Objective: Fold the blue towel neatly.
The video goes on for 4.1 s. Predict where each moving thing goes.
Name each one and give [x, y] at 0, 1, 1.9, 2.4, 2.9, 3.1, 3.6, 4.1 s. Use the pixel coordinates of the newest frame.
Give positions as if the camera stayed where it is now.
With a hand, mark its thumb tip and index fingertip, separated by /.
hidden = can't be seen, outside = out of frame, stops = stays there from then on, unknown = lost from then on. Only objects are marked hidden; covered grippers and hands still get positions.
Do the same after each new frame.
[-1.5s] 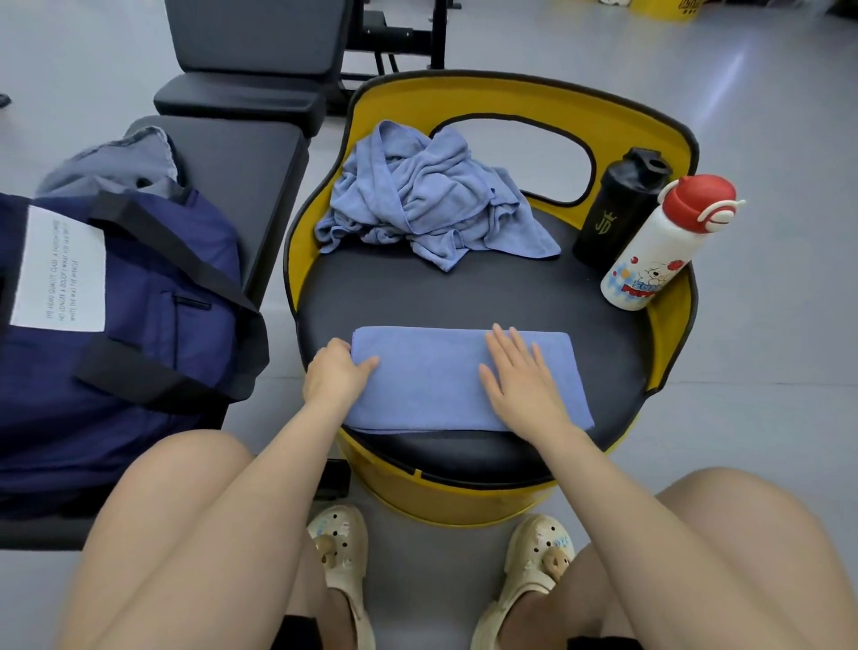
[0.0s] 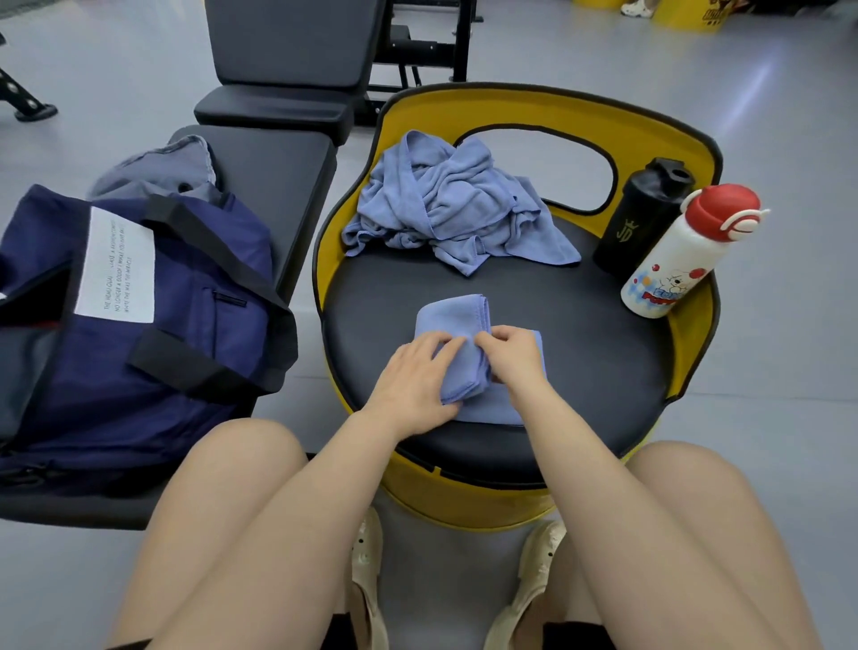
blue towel with printed lettering: [472, 359] [498, 371] [487, 374] [487, 375] [490, 378] [491, 376] [469, 360] [407, 314]
left hand: [459, 394]/[462, 331] [445, 400]/[485, 354] [454, 360]/[460, 336] [479, 371]/[468, 333] [479, 367]/[457, 327] [482, 373]/[472, 331] [458, 368]/[452, 330] [398, 327]/[395, 292]
right hand: [480, 342]/[481, 351] [541, 366]/[537, 375] [523, 348]/[522, 315] [493, 368]/[507, 335] [504, 375]/[520, 344] [524, 370]/[523, 342] [499, 368]/[506, 337] [437, 327]/[446, 298]

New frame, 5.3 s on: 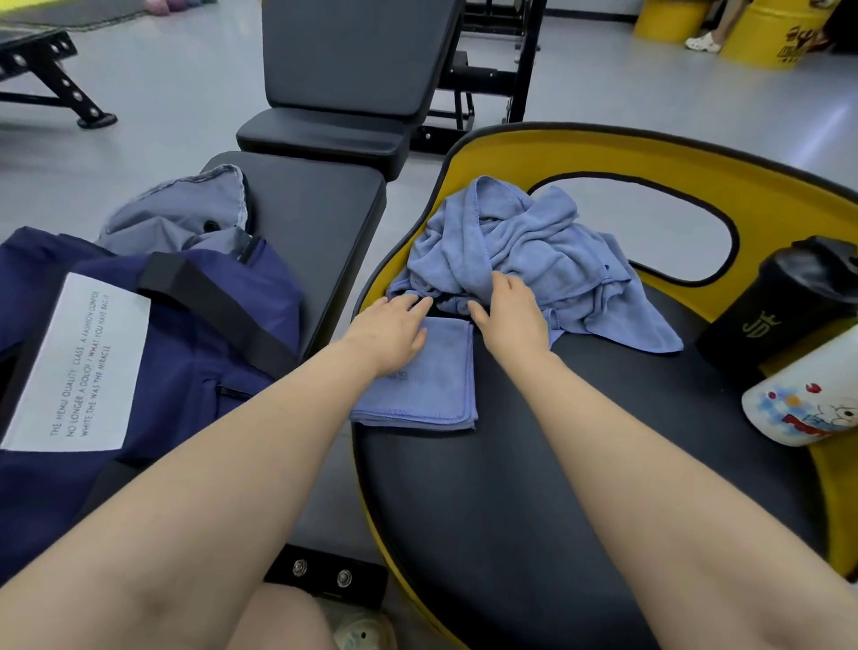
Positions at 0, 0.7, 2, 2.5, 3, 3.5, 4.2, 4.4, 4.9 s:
plain blue towel: [516, 257] [539, 250] hidden hidden hidden hidden hidden hidden hidden
left hand: [425, 323]/[428, 289] [494, 251]/[511, 235] unknown
right hand: [473, 298]/[493, 279] [511, 231]/[497, 233] unknown

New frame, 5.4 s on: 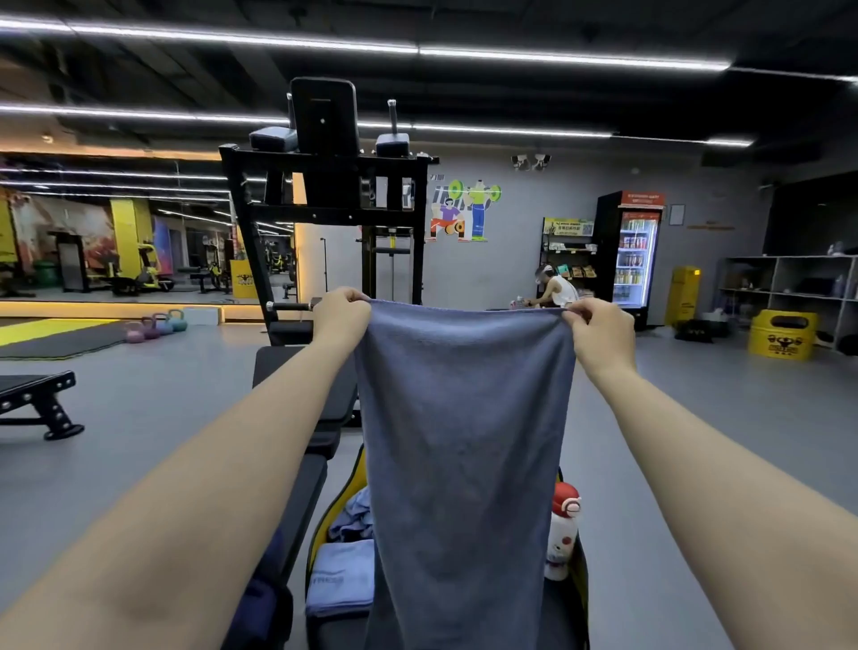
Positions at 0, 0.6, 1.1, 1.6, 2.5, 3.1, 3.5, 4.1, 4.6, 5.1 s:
plain blue towel: [464, 480] [446, 534] [436, 580] outside outside outside outside outside [432, 634] [437, 621]
left hand: [358, 306]/[371, 299] [364, 374]/[376, 368] [358, 455]/[375, 450] [362, 564]/[369, 570] outside [380, 597]/[375, 617] [376, 598]/[376, 604] [358, 568]/[359, 576] [351, 541]/[353, 541] [346, 548]/[352, 539]
right hand: [570, 309]/[566, 310] [518, 381]/[518, 384] [507, 463]/[503, 464] [518, 576]/[514, 580] outside [498, 601]/[503, 609] [496, 587]/[493, 587] [512, 559]/[514, 559] [515, 542]/[516, 535] [524, 533]/[526, 523]

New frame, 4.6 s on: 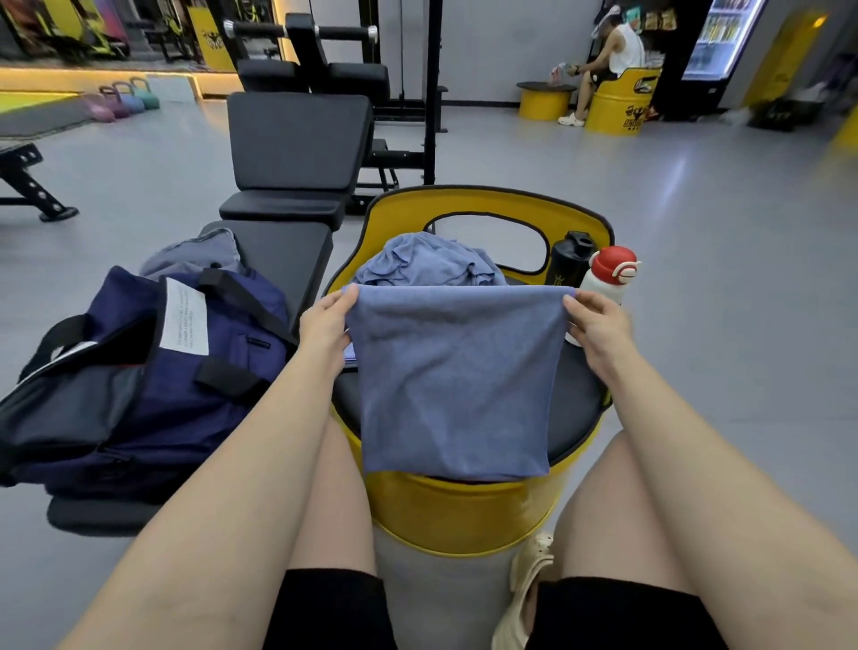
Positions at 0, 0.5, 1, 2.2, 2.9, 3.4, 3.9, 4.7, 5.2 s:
plain blue towel: [456, 381] [464, 368] [437, 377] [471, 345] [469, 315] [472, 340] [489, 339] [465, 413] [482, 408]
left hand: [357, 289]/[360, 291] [350, 293]/[358, 286] [353, 293]/[358, 283] [340, 271]/[335, 255] [329, 224]/[331, 217] [319, 207]/[317, 193] [348, 245]/[336, 204] [387, 378]/[375, 332] [414, 362]/[409, 317]
right hand: [561, 297]/[562, 291] [587, 277]/[590, 267] [561, 330]/[567, 330] [624, 269]/[611, 262] [624, 256]/[625, 247] [664, 229]/[653, 219] [650, 265]/[670, 221] [560, 368]/[560, 356] [558, 342]/[559, 335]

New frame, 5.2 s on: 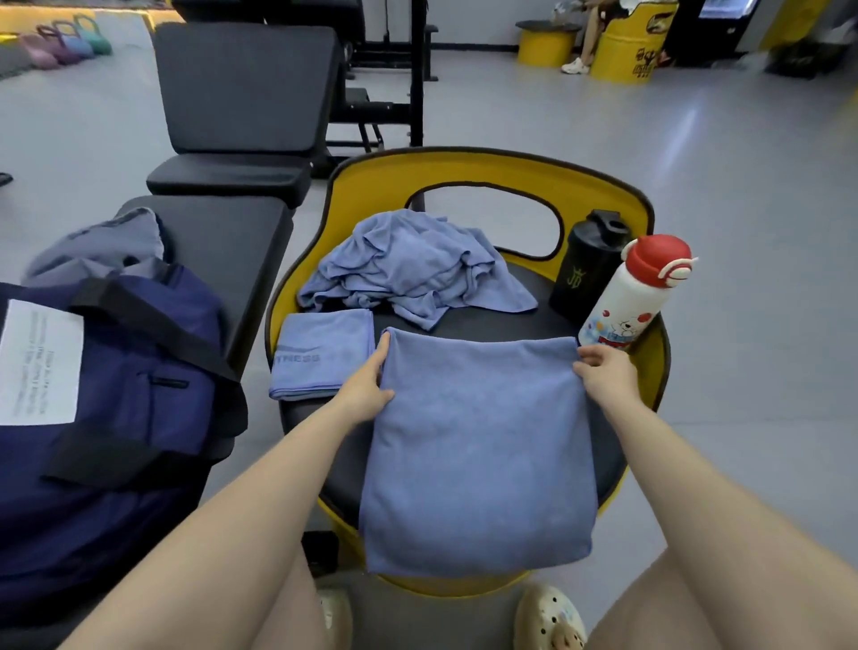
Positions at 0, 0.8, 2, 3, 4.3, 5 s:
plain blue towel: [480, 453] [482, 446] [480, 441] [478, 437] [473, 426] [478, 415]
left hand: [391, 393]/[384, 331] [456, 369]/[452, 338] [403, 351]/[406, 355] [388, 343]/[391, 334] [383, 344]/[385, 341] [366, 433]/[362, 425]
right hand: [578, 361]/[579, 350] [484, 371]/[479, 343] [487, 355]/[486, 358] [408, 340]/[393, 323] [405, 327]/[400, 313] [389, 412]/[387, 406]

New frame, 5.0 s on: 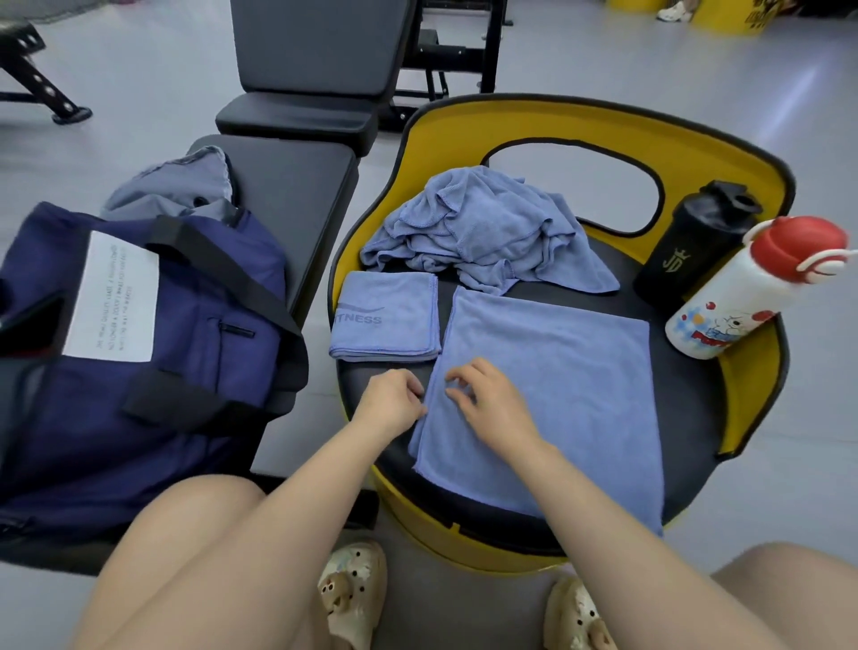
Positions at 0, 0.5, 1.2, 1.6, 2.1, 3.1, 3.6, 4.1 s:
left hand: [423, 405]/[419, 396] [410, 435]/[407, 440] [415, 469]/[413, 474] [421, 465]/[415, 459] [434, 456]/[417, 441] [428, 439]/[423, 439] [417, 452]/[412, 449] [420, 461]/[403, 455]
right hand: [450, 387]/[447, 380] [422, 476]/[430, 437] [433, 479]/[438, 477] [549, 457]/[550, 450] [639, 501]/[657, 522] [651, 487]/[652, 489] [654, 512]/[662, 515] [653, 523]/[658, 524]

